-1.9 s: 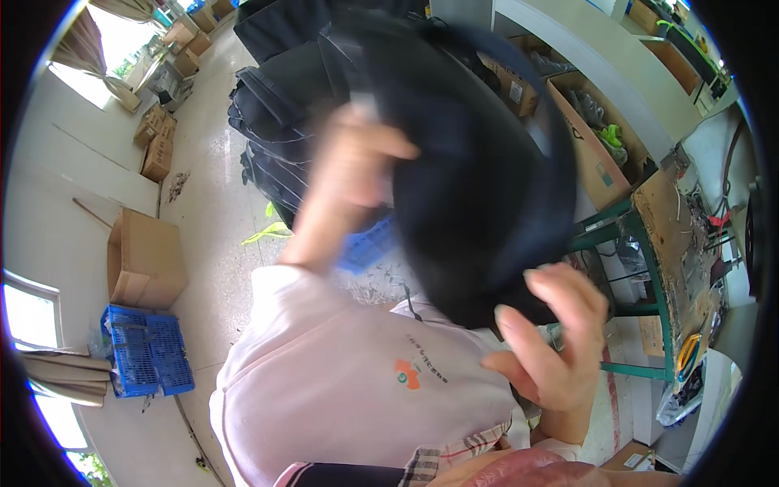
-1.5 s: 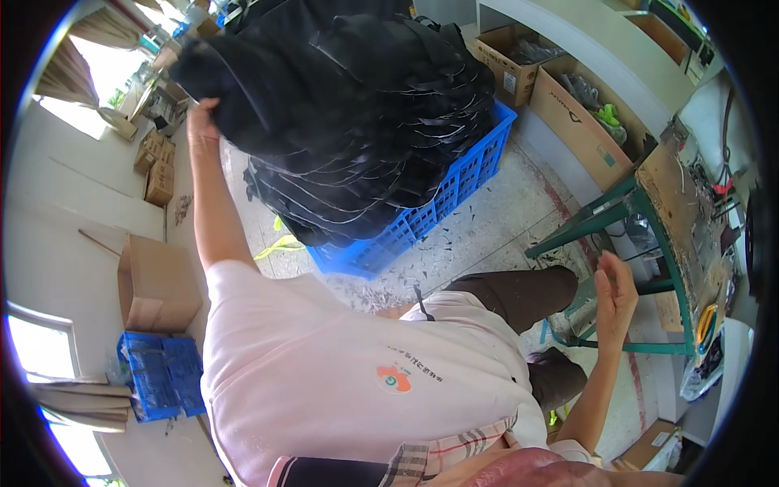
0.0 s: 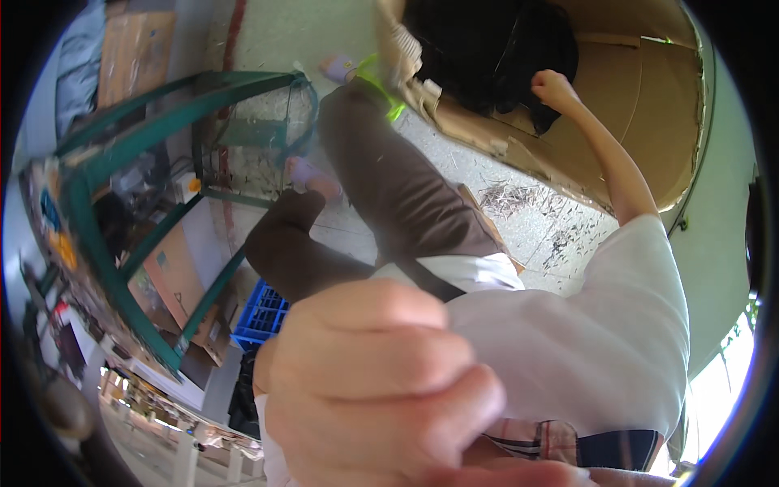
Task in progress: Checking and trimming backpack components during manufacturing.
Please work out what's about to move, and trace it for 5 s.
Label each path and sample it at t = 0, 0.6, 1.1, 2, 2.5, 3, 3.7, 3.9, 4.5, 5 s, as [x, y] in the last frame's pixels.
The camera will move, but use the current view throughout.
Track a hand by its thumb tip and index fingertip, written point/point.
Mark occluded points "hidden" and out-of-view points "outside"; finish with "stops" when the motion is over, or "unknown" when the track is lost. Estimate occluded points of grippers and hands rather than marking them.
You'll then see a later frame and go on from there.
black and beige backpack panel: [493, 51] [483, 40] [553, 58] [186, 355] [210, 370] [175, 342] [205, 408] [178, 400] [147, 364] [208, 382]
large torn cardboard box: [554, 97] [497, 68] [576, 94] stops
left hand: [466, 416]/[472, 388] [463, 85]/[466, 50] [512, 80]/[462, 17] [238, 392]/[204, 384] [253, 396]/[230, 389] [205, 385]/[188, 379] [215, 451]/[204, 447] [176, 451]/[166, 447] [118, 419]/[104, 415] [210, 431]/[198, 419]
right hand: [537, 89]/[535, 86] [499, 79]/[495, 72] [553, 113]/[552, 108] outside/[284, 416] [213, 395]/[184, 380] [156, 359]/[138, 343] [172, 420]/[138, 424] [157, 397]/[148, 384] [104, 349]/[106, 329] [163, 377]/[150, 352]

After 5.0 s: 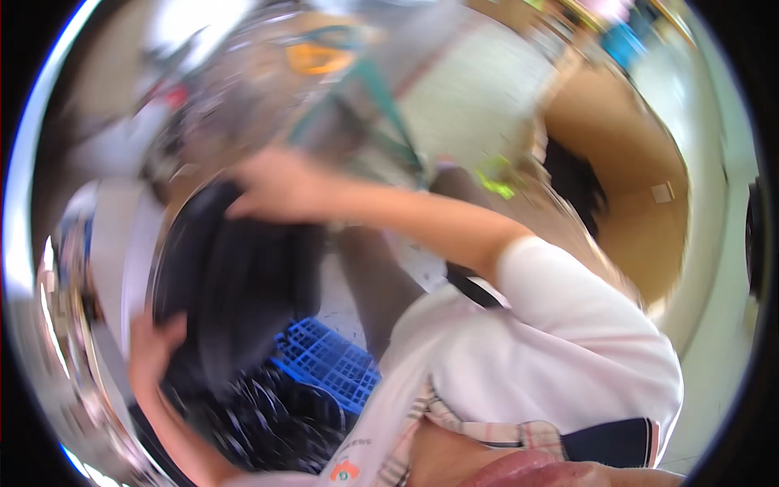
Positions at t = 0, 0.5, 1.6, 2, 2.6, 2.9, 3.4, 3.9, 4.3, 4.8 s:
black and beige backpack panel: [237, 280] [282, 376] [222, 225] [237, 219] [248, 218] [259, 219] [253, 347] [206, 376] [213, 257] [226, 224]
left hand: [180, 323]/[175, 304] [261, 416]/[241, 402] [157, 290]/[146, 283] [165, 276]/[154, 267] [181, 276]/[167, 267] [189, 280]/[175, 270] [223, 373]/[211, 356] [198, 467]/[185, 444] [198, 347]/[185, 326] [205, 307]/[197, 289]
right hand: [236, 212]/[245, 188] [324, 454]/[258, 395] [295, 142]/[289, 136] [318, 139]/[313, 133] [341, 142]/[334, 138] [357, 143]/[349, 138] [203, 310]/[189, 290] [330, 318]/[333, 317] [270, 143]/[270, 140] [273, 110]/[275, 109]

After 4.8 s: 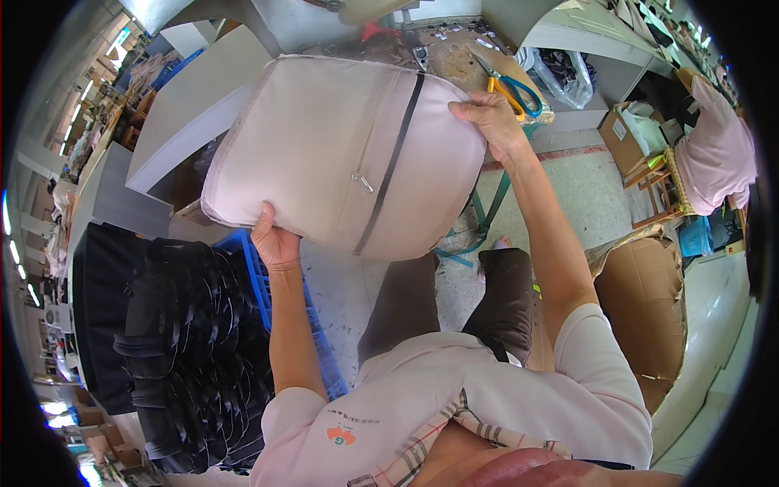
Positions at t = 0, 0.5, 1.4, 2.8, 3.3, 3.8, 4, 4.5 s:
black and beige backpack panel: [347, 156] [352, 155] [367, 181] [388, 248] [403, 252] [400, 244] [397, 241] [410, 189]
yellow and teal scissors: [506, 88] [506, 88] [506, 88] [516, 120] [449, 200] [479, 184] [479, 207] [484, 130]
right hand: [451, 108]/[451, 109] [454, 105]/[454, 105] [473, 178]/[484, 171] [502, 158]/[508, 104] [450, 226]/[441, 164] [467, 215]/[469, 167] [464, 225]/[465, 191] [464, 143]/[465, 123]

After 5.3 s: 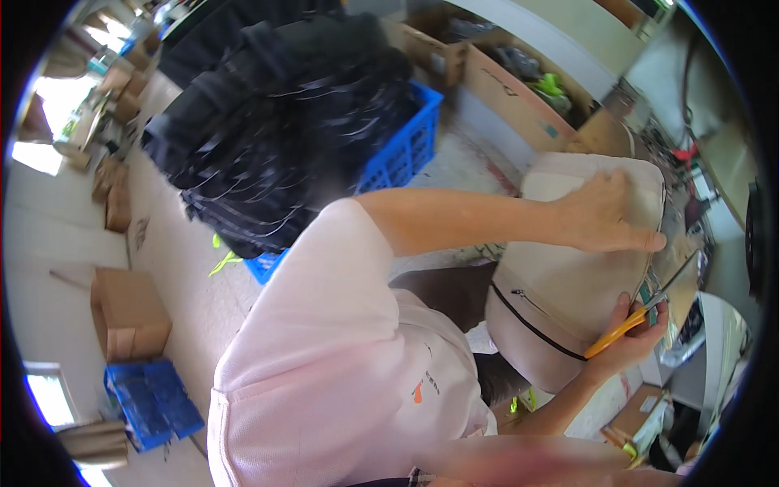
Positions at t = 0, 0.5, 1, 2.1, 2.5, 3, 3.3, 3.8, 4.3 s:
black and beige backpack panel: [572, 268] [437, 197] [181, 100] hidden hidden hidden hidden hidden hidden
black and beige backpack panel: hidden hidden hidden hidden [491, 436] [491, 436] [491, 436] [476, 426] [491, 427]
yellow and teal scissors: [638, 314] [591, 290] [607, 298] [651, 277] [668, 278] [672, 301] stops
large torn cardboard box: [532, 484] [532, 484] [532, 484] [532, 484] [532, 484] [510, 476] [430, 427] [407, 419] [435, 423]
left hand: [648, 242]/[617, 195] [406, 164]/[409, 147] [106, 104]/[107, 100] [266, 67]/[266, 41] [358, 69]/[355, 40] [435, 248]/[452, 240] [431, 225]/[430, 224] stops
right hand: [622, 294]/[649, 292] [548, 278]/[598, 234] [595, 280]/[613, 262] [652, 281]/[658, 278] [668, 254]/[671, 254] [554, 463]/[552, 463] [457, 413]/[446, 414] [449, 424]/[424, 429] [461, 422]/[454, 424]

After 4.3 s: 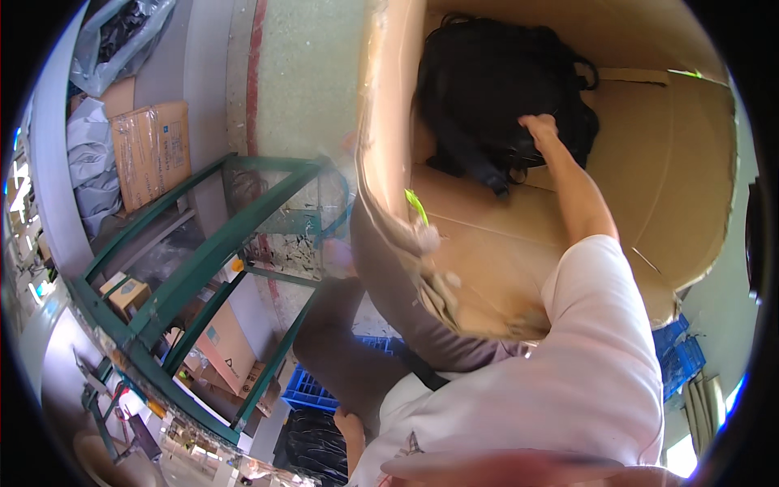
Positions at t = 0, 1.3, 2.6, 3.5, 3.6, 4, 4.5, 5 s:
black and beige backpack panel: [502, 97] [271, 482] [238, 448] [244, 474] [232, 467] [209, 448] [202, 432] [206, 431]
large torn cardboard box: [542, 164] [608, 154] stops
left hand: [350, 412]/[352, 404] outside [188, 458]/[176, 444] [224, 486]/[211, 479] [206, 480]/[195, 472] [183, 463]/[161, 453] [168, 446]/[147, 442] [171, 447]/[151, 443]

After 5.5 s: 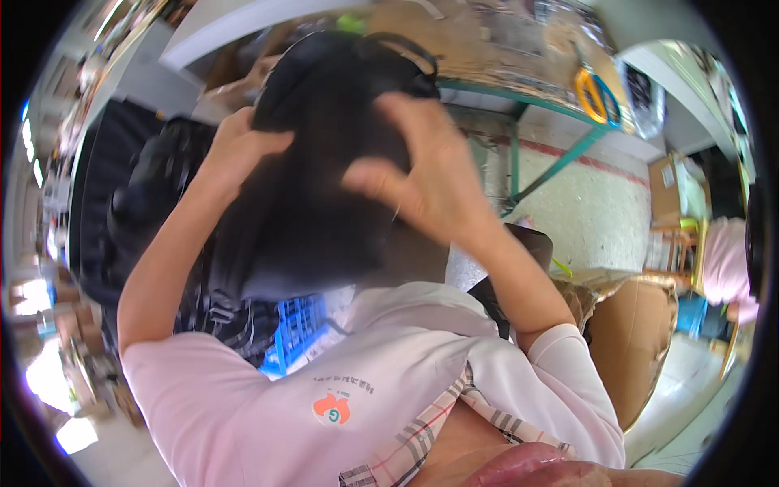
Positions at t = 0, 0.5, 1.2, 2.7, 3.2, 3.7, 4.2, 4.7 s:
black and beige backpack panel: [329, 170] [346, 175] [387, 139] [467, 89] [414, 178] [254, 182] [377, 73] [423, 61]
left hand: [296, 140]/[300, 119] [330, 153]/[332, 159] [255, 100]/[260, 87] outside [418, 166]/[432, 73] [181, 234]/[174, 197] [274, 128]/[292, 103] [334, 88]/[349, 72]
right hand: [354, 182]/[397, 103] [342, 230]/[349, 153] [542, 139]/[501, 97] [548, 85]/[538, 78] [452, 146]/[430, 116] [404, 274]/[398, 238] [523, 112]/[520, 101] [548, 70]/[546, 61]

